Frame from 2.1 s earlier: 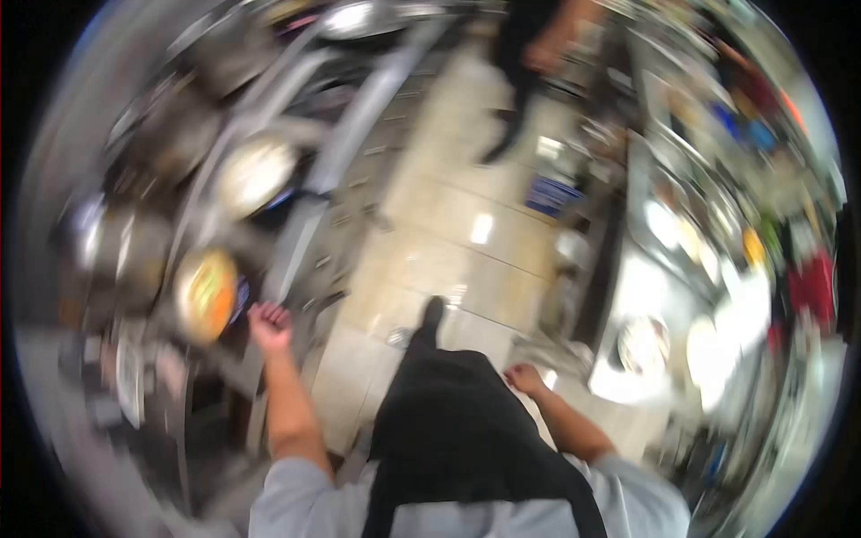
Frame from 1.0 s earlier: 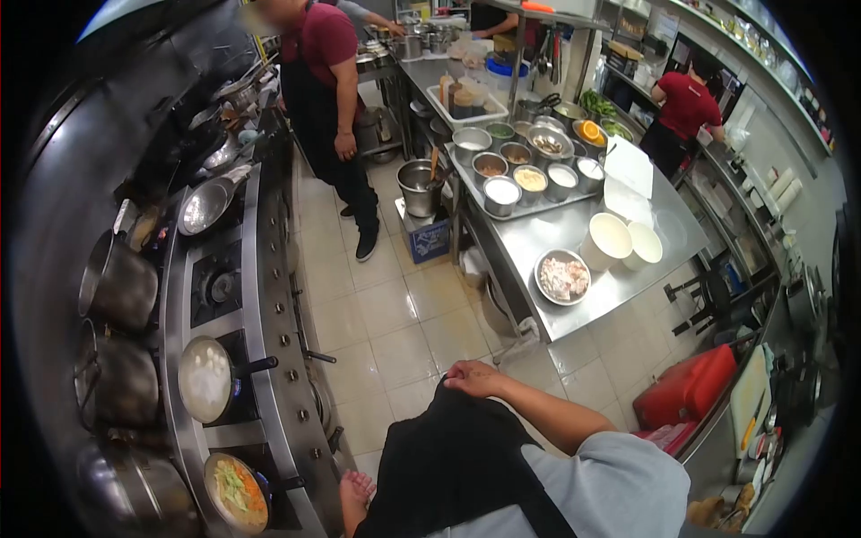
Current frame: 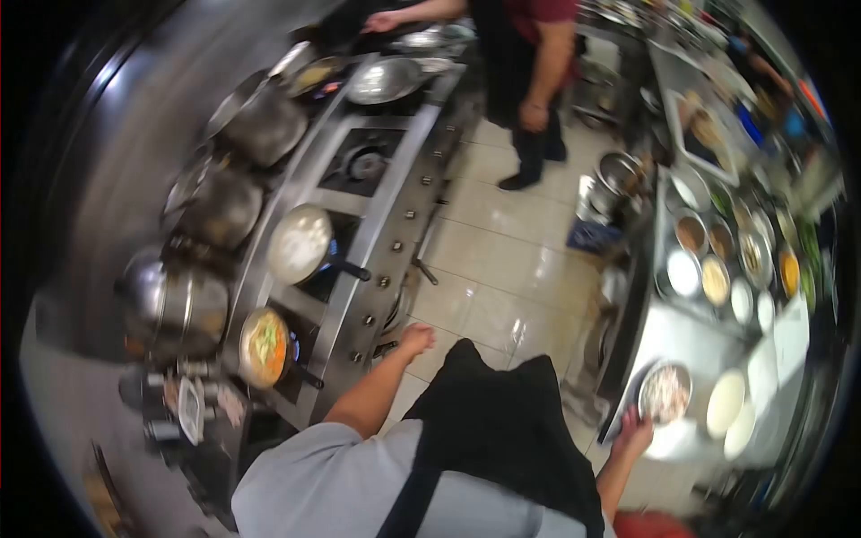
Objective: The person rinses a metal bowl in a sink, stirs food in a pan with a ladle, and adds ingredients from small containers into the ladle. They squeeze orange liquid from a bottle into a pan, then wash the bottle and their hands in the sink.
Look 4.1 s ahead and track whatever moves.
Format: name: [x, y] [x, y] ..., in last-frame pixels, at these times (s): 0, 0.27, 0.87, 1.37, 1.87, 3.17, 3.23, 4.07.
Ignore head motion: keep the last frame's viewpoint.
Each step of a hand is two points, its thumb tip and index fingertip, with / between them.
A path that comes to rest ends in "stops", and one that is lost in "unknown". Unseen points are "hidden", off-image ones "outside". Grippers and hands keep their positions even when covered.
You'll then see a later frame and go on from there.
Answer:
long steel ladle: hidden hidden [175, 210] [175, 210] [175, 210] [228, 211] [240, 214] [485, 304]
left hand: [431, 330]/[432, 332] [479, 319]/[478, 321] [419, 376]/[415, 385] [413, 347]/[412, 349] [276, 312]/[280, 309] [274, 328]/[268, 306] [305, 328]/[300, 301] [425, 510]/[441, 484]
right hand: [650, 409]/[645, 405] [654, 403]/[649, 401] [659, 395]/[640, 390] [564, 326]/[557, 333] [315, 210]/[321, 200] [281, 344]/[288, 332] [308, 363]/[316, 350] [692, 461]/[699, 450]

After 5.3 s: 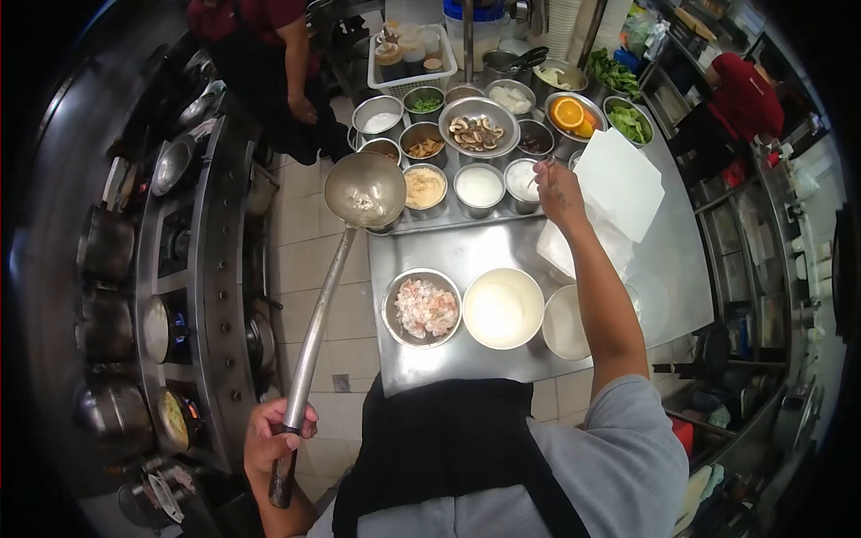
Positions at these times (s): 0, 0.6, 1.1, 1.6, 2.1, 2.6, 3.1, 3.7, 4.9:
long steel ladle: [330, 289] [337, 277] [351, 286] [359, 288] [368, 286] [380, 287] [328, 303] [333, 304] [352, 294]
small metal spoon: [537, 179] [552, 170] [527, 169] [508, 187] [511, 184] [489, 169] [460, 168] [444, 176] [457, 165]
left hand: [294, 439]/[310, 412] [302, 421]/[318, 393] [313, 424]/[327, 395] [328, 417]/[340, 392] [337, 418]/[348, 391] [341, 413]/[355, 389] [311, 443]/[320, 415] [310, 436]/[320, 412] [325, 414]/[336, 393]
right hand: [543, 160]/[539, 169] [561, 159]/[560, 162] [547, 167]/[538, 166] [535, 175]/[522, 180] [544, 172]/[530, 176] [530, 155]/[514, 159] [478, 151]/[469, 158] [465, 158]/[454, 167] [491, 143]/[474, 151]

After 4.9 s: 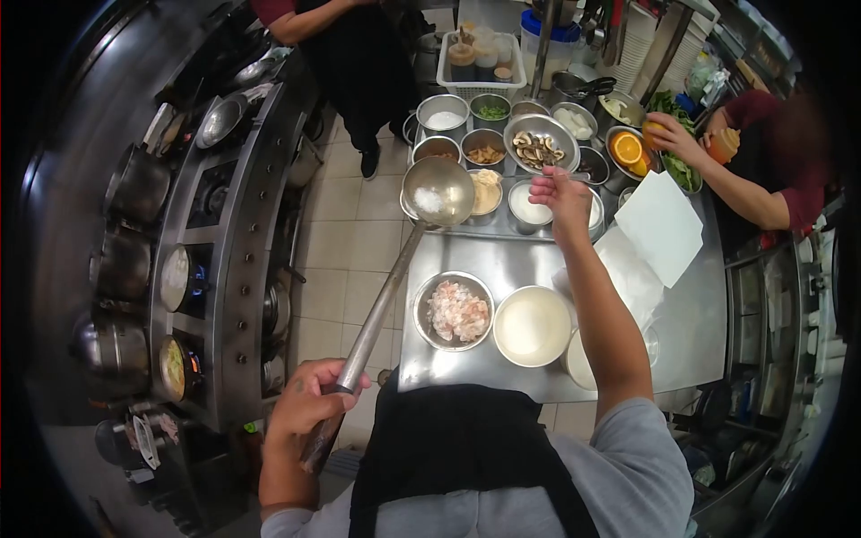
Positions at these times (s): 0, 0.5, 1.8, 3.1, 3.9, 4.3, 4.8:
long steel ladle: [390, 285] [412, 277] [403, 290] [365, 326] [305, 364] [329, 352] [223, 378]
small metal spoon: [519, 180] [564, 196] [550, 155] [471, 174] [456, 183] [396, 175] hidden
left hand: [351, 400]/[364, 381] [341, 416]/[361, 394] [324, 422]/[350, 405] [340, 446]/[353, 425] [315, 481]/[323, 460] [322, 462]/[338, 443] [235, 477]/[252, 460]
right hand: [557, 166]/[539, 170] [585, 187]/[575, 190] [585, 154]/[566, 152] [522, 147]/[506, 155] [483, 151]/[473, 162] [413, 150]/[408, 160] [492, 168]/[510, 155]

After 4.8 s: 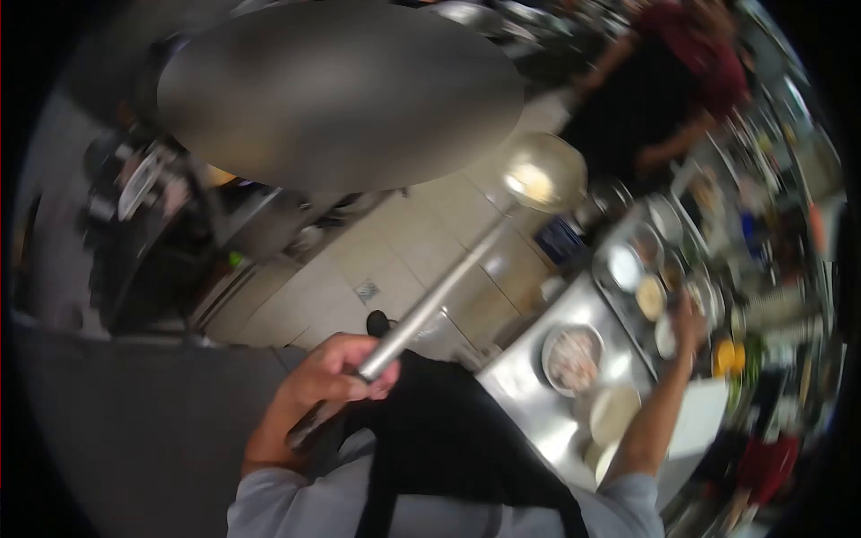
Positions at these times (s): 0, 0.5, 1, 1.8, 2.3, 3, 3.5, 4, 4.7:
long steel ladle: [460, 269] [277, 107] [312, 85] [316, 66] [293, 90] [298, 72] [304, 85] [324, 66] [331, 70]
left hand: [357, 392]/[385, 377] [284, 169]/[300, 167] [248, 218]/[258, 219] [284, 279]/[291, 285] [258, 286]/[265, 292] [252, 285]/[258, 291] [263, 266]/[269, 271] [257, 209]/[264, 215] [252, 180]/[260, 183]
right hand: [676, 295]/[688, 297] [270, 183]/[267, 190] [331, 124]/[335, 123] [340, 87]/[338, 91] [312, 103]/[310, 107] [308, 109]/[313, 106] [329, 98]/[322, 102] [352, 88]/[346, 91] [368, 107]/[366, 107]

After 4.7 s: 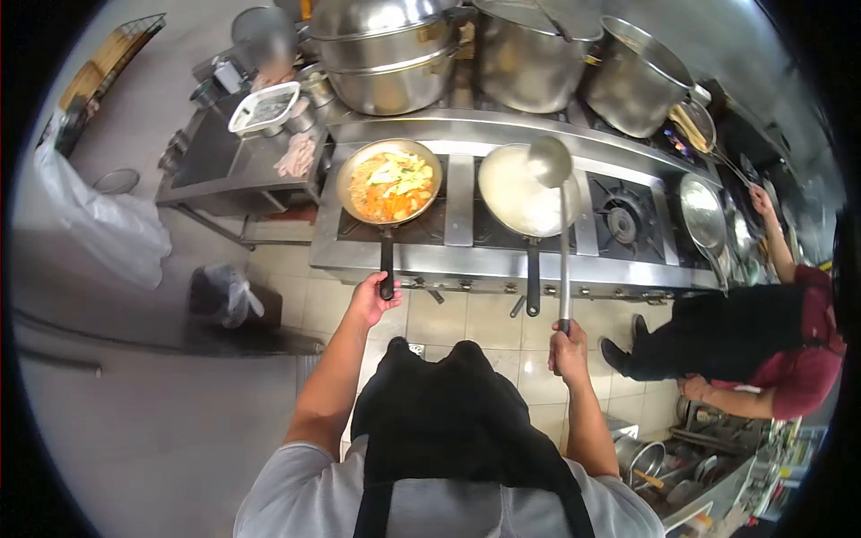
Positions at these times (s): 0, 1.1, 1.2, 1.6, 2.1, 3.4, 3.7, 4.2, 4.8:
long steel ladle: [564, 231] [562, 217] [562, 223] [445, 192] [407, 212] [372, 213] [375, 225] [388, 226] [385, 198]
left hand: [385, 270]/[392, 274] [394, 260]/[394, 273] [394, 259]/[393, 273] [369, 262]/[365, 274] [357, 260]/[356, 272] [359, 262]/[359, 270] stops
right hand: [558, 331]/[556, 324] [553, 327]/[557, 315] [557, 332]/[560, 324] [482, 282]/[484, 278] [455, 288]/[459, 276] [396, 304]/[401, 296] [397, 315]/[406, 310] [402, 333]/[413, 322] [412, 276]/[421, 266]

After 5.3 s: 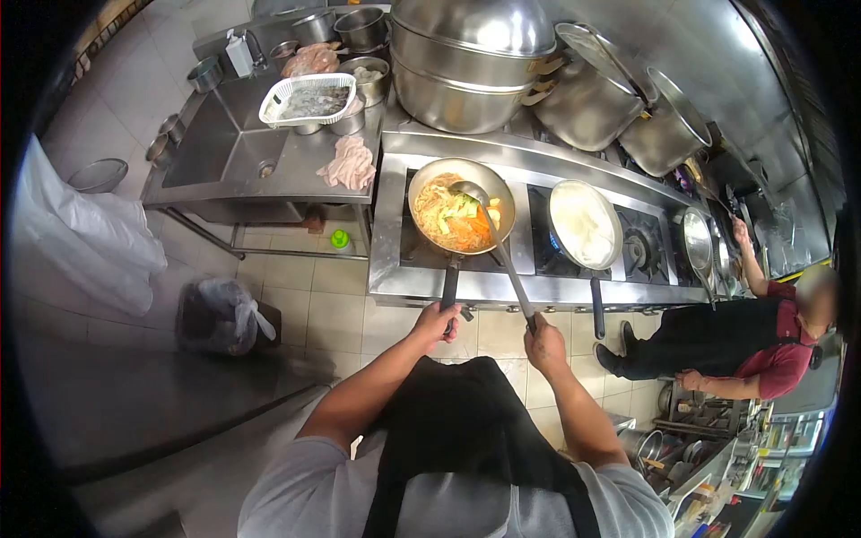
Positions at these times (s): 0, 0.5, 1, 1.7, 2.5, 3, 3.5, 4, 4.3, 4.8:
long steel ladle: [500, 246] [515, 246] [477, 261] [493, 266] [538, 240] [516, 244] [516, 234] [513, 225] [509, 237] [627, 34]
left hand: [459, 304]/[455, 310] [452, 315]/[450, 322] [452, 320]/[448, 328] [449, 322]/[447, 328] [448, 322]/[446, 328] [452, 319]/[448, 323] [453, 310]/[446, 313] [444, 306]/[433, 313] [406, 313]/[402, 326] [369, 303]/[369, 307]
right hand: [535, 325]/[537, 315] [547, 337]/[550, 321] [505, 351]/[507, 346] [535, 355]/[538, 348] [632, 273]/[626, 267] [524, 324]/[530, 315] [525, 332]/[525, 329] [540, 330]/[549, 326] [525, 344]/[532, 352] [639, 89]/[643, 92]

